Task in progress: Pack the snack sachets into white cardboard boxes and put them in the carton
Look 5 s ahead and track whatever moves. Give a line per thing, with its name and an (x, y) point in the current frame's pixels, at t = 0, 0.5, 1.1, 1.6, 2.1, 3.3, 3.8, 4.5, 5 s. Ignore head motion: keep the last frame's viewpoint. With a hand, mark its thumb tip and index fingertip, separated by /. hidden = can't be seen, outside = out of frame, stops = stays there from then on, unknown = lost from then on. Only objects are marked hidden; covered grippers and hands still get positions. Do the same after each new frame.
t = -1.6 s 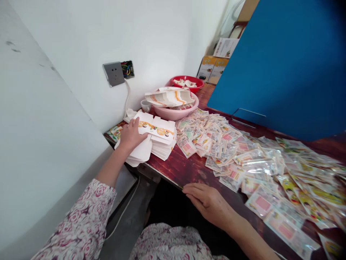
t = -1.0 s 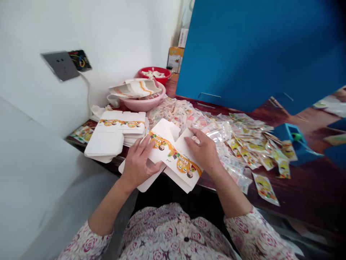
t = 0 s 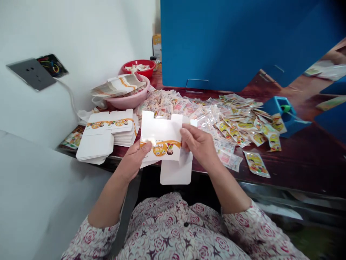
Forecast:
white cardboard box with orange print: (164, 144) (153, 145) (145, 136) (149, 136) (156, 128) (160, 140) (165, 140) (164, 142) (164, 147)
left hand: (153, 141)/(157, 135) (145, 142)/(148, 136) (124, 135)/(125, 123) (122, 128)/(131, 109) (137, 129)/(135, 103) (151, 141)/(144, 122) (160, 152)/(162, 139) (167, 158)/(167, 147) (166, 159)/(147, 129)
right hand: (183, 128)/(180, 132) (167, 139)/(170, 135) (178, 126)/(179, 111) (167, 130)/(169, 142) (176, 134)/(171, 135) (171, 138)/(182, 118) (172, 138)/(171, 125) (171, 139)/(170, 120) (163, 133)/(164, 134)

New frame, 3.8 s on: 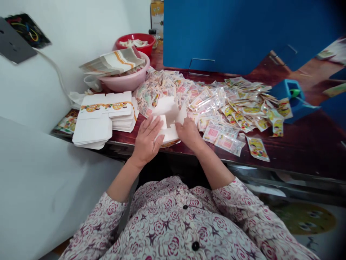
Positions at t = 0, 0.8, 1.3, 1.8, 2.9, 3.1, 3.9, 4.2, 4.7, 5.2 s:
white cardboard box with orange print: (168, 124) (167, 126) (167, 130) (167, 131) (156, 116) (155, 122) (151, 115) stops
thick stack of snack sachets: hidden hidden hidden hidden hidden hidden (214, 133) (212, 130) (199, 136) (197, 142)
left hand: (163, 136)/(165, 122) (170, 142)/(170, 131) (170, 142)/(150, 111) (168, 142)/(153, 110) (152, 141)/(127, 117) (130, 137)/(109, 118) unknown
right hand: (175, 122)/(174, 108) (173, 123)/(173, 103) (167, 115)/(168, 118) (170, 127)/(163, 114) (172, 130)/(167, 122) (166, 140)/(161, 144) (214, 133)/(213, 126) (213, 131)/(220, 119) (218, 137)/(211, 128) (225, 141)/(228, 145)

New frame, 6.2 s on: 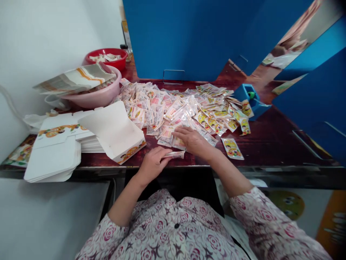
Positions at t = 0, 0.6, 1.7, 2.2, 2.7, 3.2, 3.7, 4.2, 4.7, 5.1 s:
left hand: (171, 156)/(173, 151) (172, 160)/(172, 161) (172, 156)/(173, 154) (172, 158)/(175, 157) (173, 158)/(174, 155) (173, 162)/(175, 160) (173, 161)/(174, 149) (173, 164)/(175, 162) (173, 162)/(172, 149) (174, 159)/(173, 156)
right hand: (182, 140)/(172, 134) (181, 139)/(183, 141) (185, 131)/(182, 125) (179, 152)/(173, 144) (188, 142)/(182, 139) (183, 143)/(187, 144) (188, 138)/(184, 131) (171, 146)/(175, 154) (159, 145)/(163, 145) (175, 140)/(170, 138)

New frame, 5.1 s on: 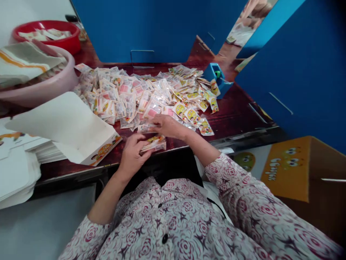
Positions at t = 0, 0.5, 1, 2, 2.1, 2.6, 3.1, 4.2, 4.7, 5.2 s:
left hand: (152, 147)/(151, 145) (156, 145)/(150, 132) (154, 148)/(154, 142) (154, 148)/(154, 140) (153, 147)/(151, 136) (154, 148)/(152, 133) (154, 149)/(153, 138) (154, 149)/(154, 134) (153, 150)/(152, 134) (154, 150)/(152, 131)
right hand: (151, 129)/(146, 128) (187, 114)/(188, 108) (168, 119)/(166, 114) (167, 120)/(162, 119) (154, 132)/(152, 134) (185, 130)/(182, 120) (186, 130)/(183, 123) (177, 127)/(167, 125) (170, 125)/(172, 125) (165, 131)/(159, 132)

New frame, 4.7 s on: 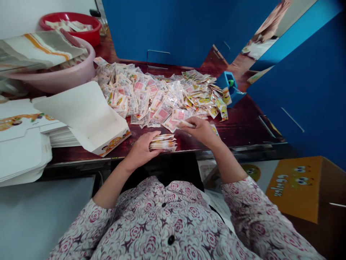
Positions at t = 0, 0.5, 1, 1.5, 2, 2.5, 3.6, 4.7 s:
yellow snack sachet: (215, 131) (215, 131) (200, 125) hidden hidden hidden hidden hidden
left hand: (161, 149)/(161, 133) (161, 148)/(162, 130) (161, 149)/(161, 130) (161, 149)/(156, 122) (163, 149)/(162, 134) (162, 149)/(162, 129) (162, 150)/(159, 122) (164, 151)/(159, 123)
right hand: (179, 127)/(181, 127) (175, 131)/(168, 132) (198, 127)/(196, 123) (170, 125)/(163, 128) (174, 117)/(175, 118) (171, 121)/(166, 122) (171, 124)/(166, 123) (160, 123)/(160, 130)

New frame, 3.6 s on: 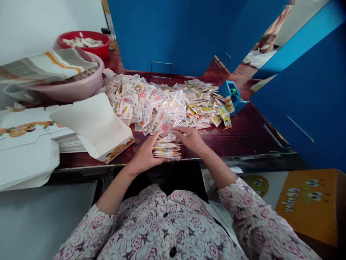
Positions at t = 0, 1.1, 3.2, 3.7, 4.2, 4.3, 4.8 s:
white cardboard box with orange print: (103, 131) (103, 131) hidden (104, 135) (106, 136) (104, 135) (96, 135)
thick stack of snack sachets: (167, 148) (167, 147) (163, 124) (105, 132) (111, 142) (110, 142) (103, 141)
pink and white snack sachet: hidden hidden hidden (166, 134) (166, 134) (166, 134) (173, 130)
right hand: (174, 132)/(169, 131) (164, 131)/(163, 137) (155, 137)/(151, 123) (100, 143)/(108, 124) (106, 145)/(103, 139) (105, 144)/(104, 141) (173, 130)/(177, 125)

